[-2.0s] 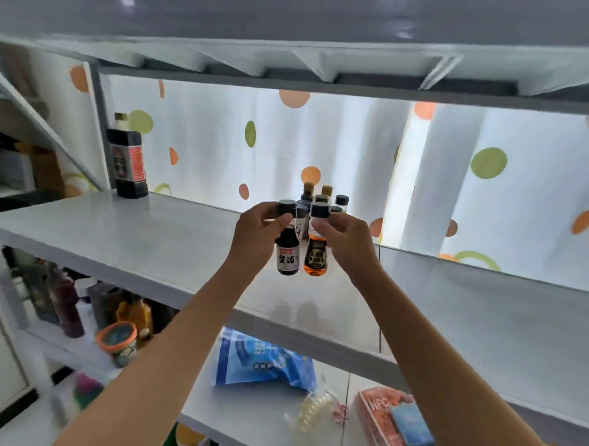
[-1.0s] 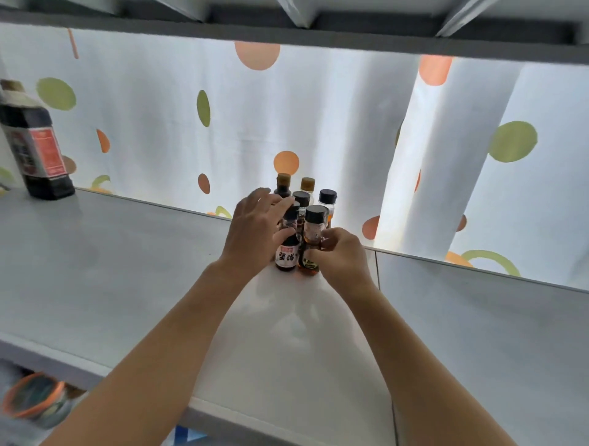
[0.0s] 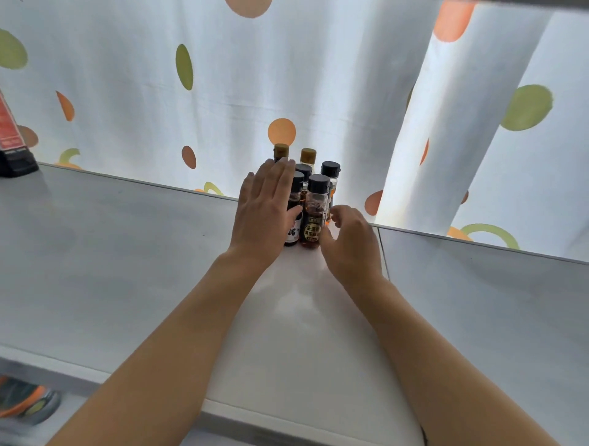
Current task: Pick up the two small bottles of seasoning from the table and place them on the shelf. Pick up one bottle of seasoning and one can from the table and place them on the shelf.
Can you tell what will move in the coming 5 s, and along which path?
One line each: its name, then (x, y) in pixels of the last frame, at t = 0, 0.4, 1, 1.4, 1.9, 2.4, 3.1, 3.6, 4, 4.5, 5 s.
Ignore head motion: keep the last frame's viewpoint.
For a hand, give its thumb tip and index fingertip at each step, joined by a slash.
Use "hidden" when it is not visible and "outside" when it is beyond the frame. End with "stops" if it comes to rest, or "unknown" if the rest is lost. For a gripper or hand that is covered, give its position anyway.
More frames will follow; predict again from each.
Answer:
left hand: (295, 207)/(286, 162) (288, 226)/(293, 185) unknown
right hand: (326, 227)/(330, 214) (324, 234)/(319, 185) outside unknown

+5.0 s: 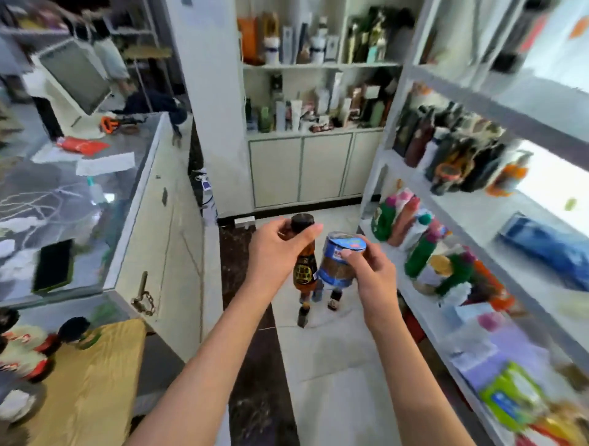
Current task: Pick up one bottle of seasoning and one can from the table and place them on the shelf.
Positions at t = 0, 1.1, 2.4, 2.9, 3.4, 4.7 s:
small orange oil bottle with black cap: (305, 256) outside outside outside outside outside
blue can: (340, 260) outside outside outside outside outside
left hand: (321, 224)/(307, 231) outside outside outside outside (507, 188)/(507, 155)
right hand: (341, 255)/(344, 240) outside outside outside outside (517, 195)/(530, 176)

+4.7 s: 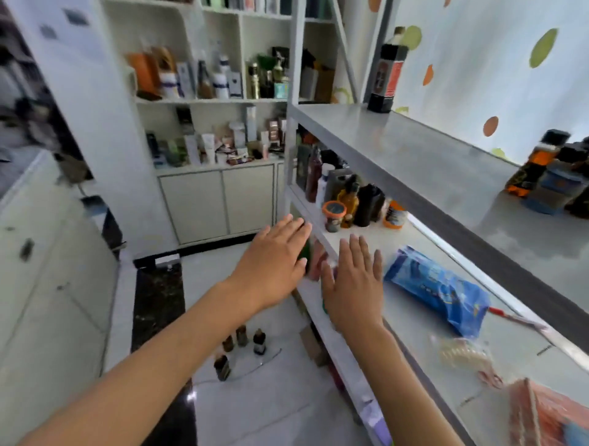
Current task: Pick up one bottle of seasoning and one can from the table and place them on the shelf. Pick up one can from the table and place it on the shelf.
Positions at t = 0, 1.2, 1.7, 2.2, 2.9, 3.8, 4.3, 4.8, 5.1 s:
green can with dark lid: hidden outside outside outside outside (188, 310) (443, 213) (570, 189) (585, 194)
left hand: (308, 252)/(309, 214) outside outside outside outside (217, 342)/(194, 306) (428, 248)/(421, 212) (560, 225)/(562, 198) (576, 229)/(574, 206)
right hand: (326, 258)/(345, 232) outside outside outside outside (208, 324)/(230, 285) (419, 225)/(452, 204) (575, 218)/(583, 191) (572, 210)/outside

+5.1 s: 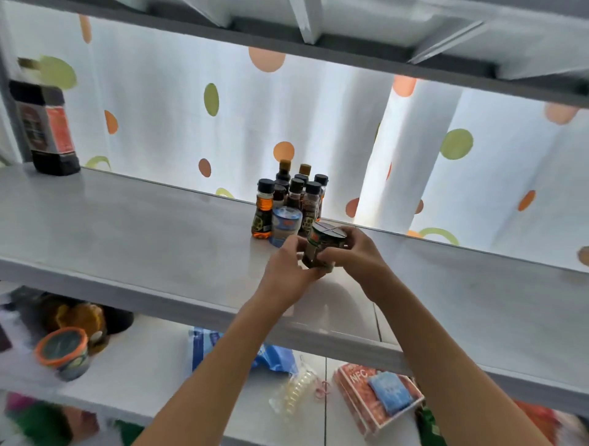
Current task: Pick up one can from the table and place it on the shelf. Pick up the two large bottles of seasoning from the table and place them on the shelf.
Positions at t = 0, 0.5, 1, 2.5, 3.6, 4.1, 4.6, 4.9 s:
green can with dark lid: (323, 246) (315, 232) (315, 228) (350, 255) hidden hidden hidden hidden
left hand: (327, 268)/(315, 248) (254, 227)/(251, 217) (258, 235)/(249, 222) outside/(212, 393) unknown
right hand: (320, 257)/(328, 232) (312, 242)/(319, 219) (303, 238)/(325, 226) (273, 425)/(248, 385) unknown

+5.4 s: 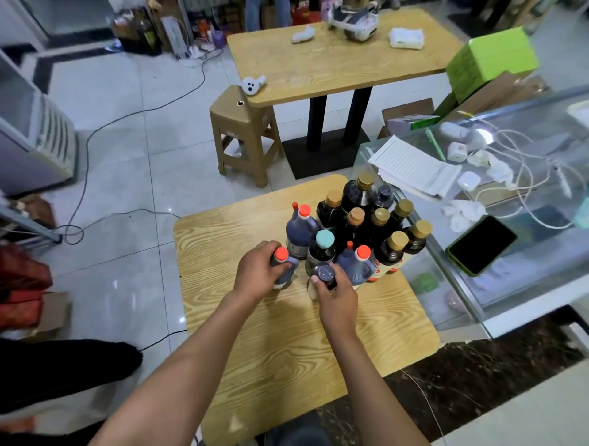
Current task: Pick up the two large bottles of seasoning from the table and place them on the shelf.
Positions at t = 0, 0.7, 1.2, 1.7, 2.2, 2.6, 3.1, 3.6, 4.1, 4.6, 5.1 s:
dark vinegar jug with red cap: (283, 269) (296, 339) outside hidden hidden hidden hidden hidden hidden hidden hidden
tall dark bottle with gold lettering: (321, 280) (339, 365) outside hidden hidden hidden hidden hidden hidden hidden hidden
left hand: (289, 264)/(284, 256) (317, 334)/(299, 333) outside unknown
right hand: (313, 276)/(325, 264) (349, 350)/(360, 341) outside unknown

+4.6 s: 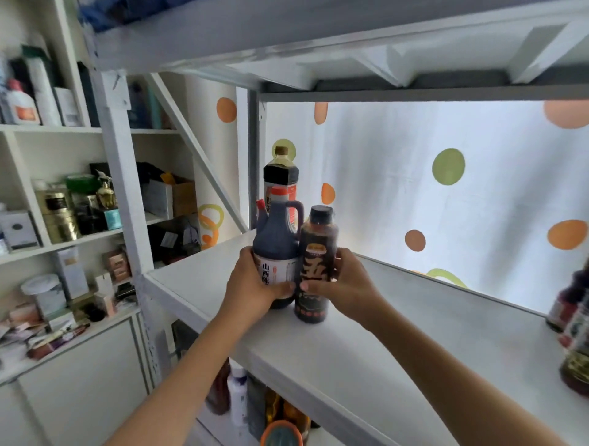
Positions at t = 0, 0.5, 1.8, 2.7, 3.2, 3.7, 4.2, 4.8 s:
dark vinegar jug with red cap: (277, 250) (306, 223) (306, 211) (305, 213) (305, 213) hidden hidden hidden
tall dark bottle with gold lettering: (316, 266) (333, 235) (329, 221) (330, 221) (330, 221) hidden hidden hidden
left hand: (299, 285)/(263, 247) (318, 250)/(299, 229) (313, 236)/(292, 222) (304, 282)/(303, 271) outside/(286, 397) unknown
right hand: (304, 288)/(320, 260) (324, 248)/(334, 232) (319, 233)/(330, 223) (322, 303)/(335, 285) outside/(335, 393) unknown

